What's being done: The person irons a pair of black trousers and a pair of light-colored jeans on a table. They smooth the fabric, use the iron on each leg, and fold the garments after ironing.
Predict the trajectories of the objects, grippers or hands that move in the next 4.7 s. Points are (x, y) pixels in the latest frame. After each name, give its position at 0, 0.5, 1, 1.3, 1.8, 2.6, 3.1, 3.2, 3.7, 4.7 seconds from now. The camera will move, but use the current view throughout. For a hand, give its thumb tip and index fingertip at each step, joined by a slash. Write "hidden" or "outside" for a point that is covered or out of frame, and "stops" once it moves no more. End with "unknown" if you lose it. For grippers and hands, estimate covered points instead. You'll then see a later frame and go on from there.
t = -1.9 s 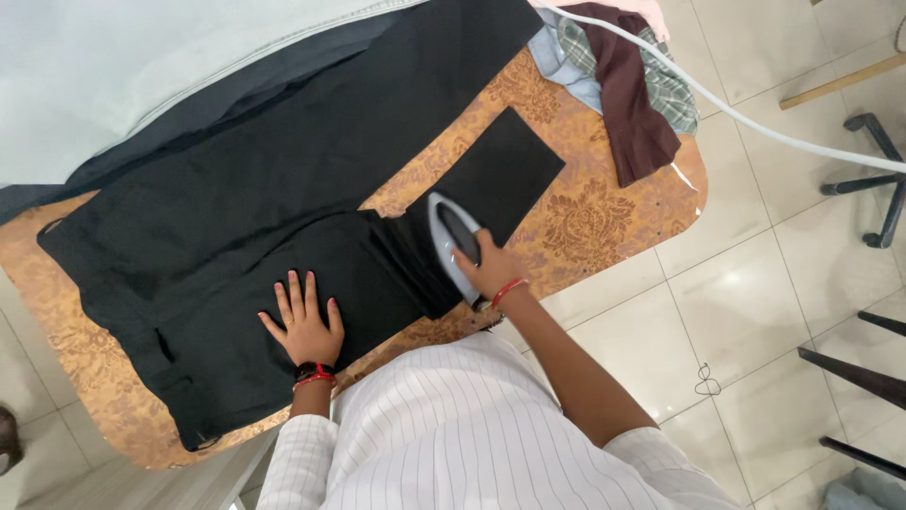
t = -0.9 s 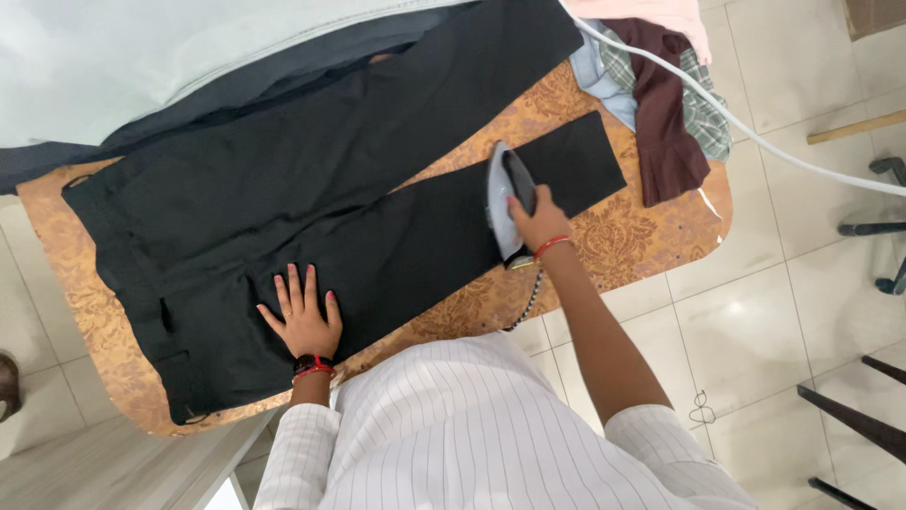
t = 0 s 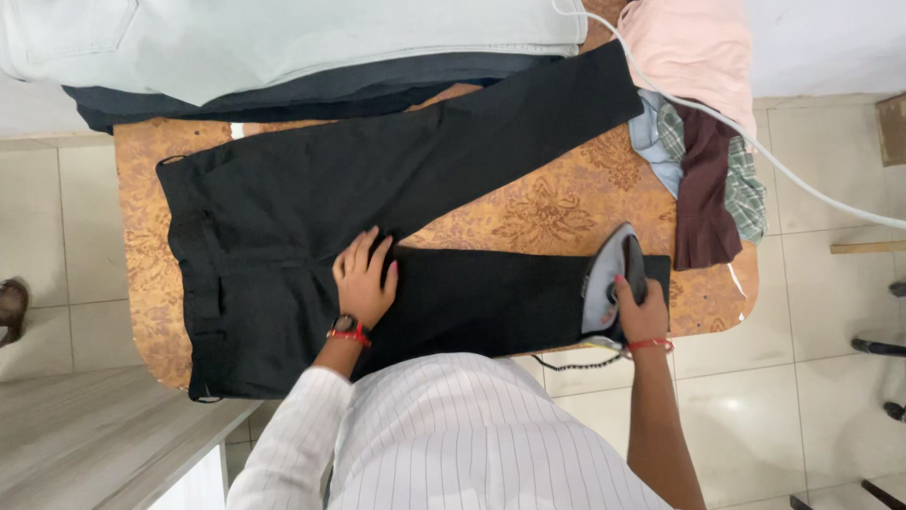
gray and black clothes iron: (614, 282) (496, 240) (476, 178) (568, 173) (272, 216) (350, 184) (429, 165) (445, 167) (518, 154) (428, 186)
left hand: (393, 265)/(386, 238) (369, 233)/(358, 205) (241, 214)/(198, 199) (246, 214)/(201, 197) (198, 224)/(175, 205) (312, 183)/(281, 157) (317, 184)/(285, 159) (316, 185)/(284, 159) (316, 186)/(285, 160) (392, 196)/(376, 164)
right hand: (619, 279)/(633, 286) (489, 239)/(506, 236) (474, 173)/(494, 177) (556, 148)/(587, 156) (270, 230)/(283, 205) (338, 184)/(366, 176) (421, 154)/(448, 150) (438, 153)/(463, 154) (516, 141)/(535, 148) (428, 180)/(453, 170)

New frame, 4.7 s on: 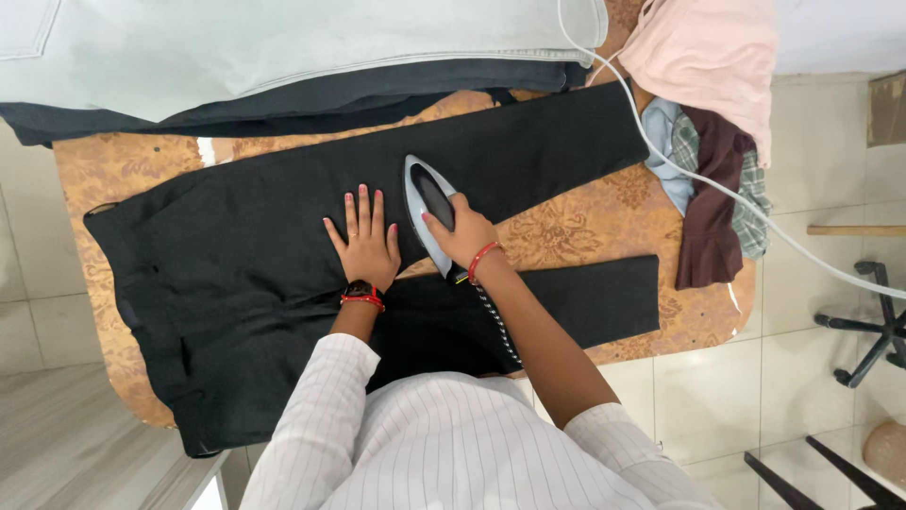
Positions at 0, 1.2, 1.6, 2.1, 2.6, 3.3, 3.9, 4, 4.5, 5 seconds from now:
gray and black clothes iron: (432, 213) (628, 163) (678, 216) (695, 224) (695, 224) (695, 224) (695, 224) (695, 224) (695, 224) (678, 230)
black trousers: (340, 276) (340, 276) (340, 276) (371, 260) (371, 256) (374, 193) (362, 199) (364, 193) (370, 197) (394, 237)
left hand: (393, 224)/(375, 190) (396, 224)/(373, 187) (230, 354)/(218, 345) (258, 403)/(259, 410) (166, 413)/(181, 391) (127, 209)/(129, 195) (141, 295)/(111, 315) (147, 295)/(118, 315) (188, 287)/(176, 305) (226, 337)/(215, 343)
right hand: (434, 212)/(459, 195) (628, 161)/(653, 149) (684, 224)/(699, 195) (587, 315)/(592, 323) (621, 294)/(619, 308) (624, 125)/(626, 124) (601, 130)/(602, 141) (614, 121)/(621, 132) (615, 148)/(624, 158) (691, 191)/(719, 184)

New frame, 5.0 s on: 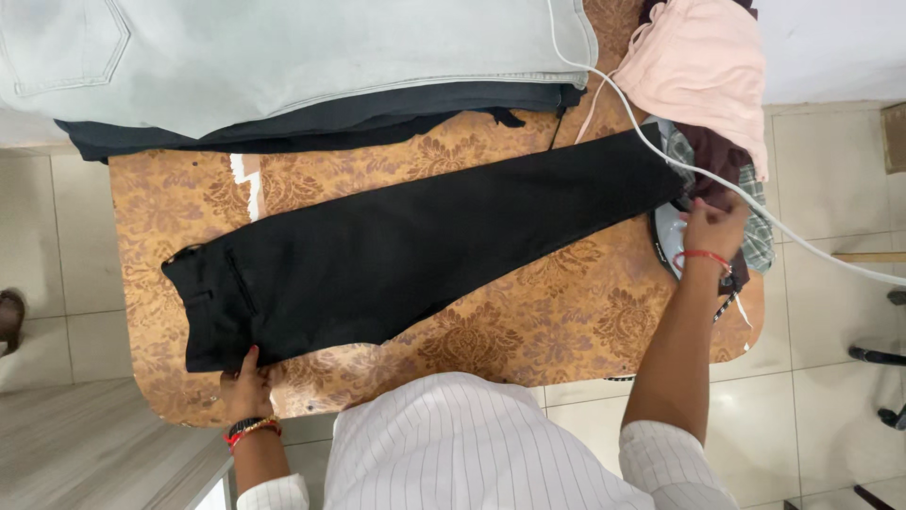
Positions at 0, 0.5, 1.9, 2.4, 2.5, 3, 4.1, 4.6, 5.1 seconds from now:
gray and black clothes iron: (685, 241) (686, 265) (392, 239) (512, 201) (532, 203) (613, 192) (516, 274) (673, 238) (687, 275)
left hand: (253, 344)/(242, 350) (222, 365)/(195, 375) (351, 262)/(317, 236) (373, 256)/(343, 230) (372, 255)/(345, 229) (381, 257)/(349, 230) (447, 286)/(418, 246) (439, 286)/(418, 249) (252, 263)/(240, 225)
right hand: (696, 203)/(723, 195) (691, 257)/(700, 262) (400, 239)/(425, 233) (521, 192)/(542, 201) (538, 199)/(560, 204) (594, 177)/(621, 181) (502, 268)/(521, 259) (651, 219)/(668, 220) (675, 263)/(710, 264)

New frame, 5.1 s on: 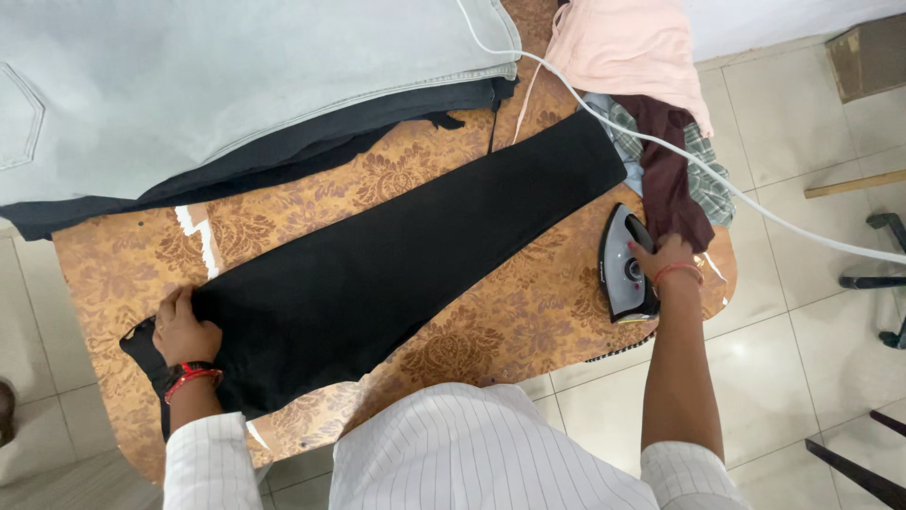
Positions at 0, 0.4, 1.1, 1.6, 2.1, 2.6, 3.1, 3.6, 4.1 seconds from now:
gray and black clothes iron: (627, 264) (611, 261) (611, 261) (616, 272) (455, 332) (244, 349) (282, 289) (302, 299) (301, 318)
black trousers: (372, 276) (390, 276) (367, 222) (424, 249) (410, 255) (398, 257) (385, 250) (397, 251) (317, 290)
left hand: (209, 319)/(188, 282) (207, 333)/(182, 312) (107, 384)/(112, 367) (253, 408)/(249, 392) (220, 345)/(195, 358) (193, 348)/(193, 360) (183, 344)/(176, 352) (200, 331)/(182, 331) (248, 298)/(243, 282)
right hand: (633, 242)/(667, 237) (573, 143)/(560, 119) (655, 114)/(646, 107) (636, 241)/(666, 237) (494, 292)/(503, 283) (255, 340)/(282, 309) (348, 254)/(380, 244) (352, 278)/(383, 267) (333, 308)/(361, 286)

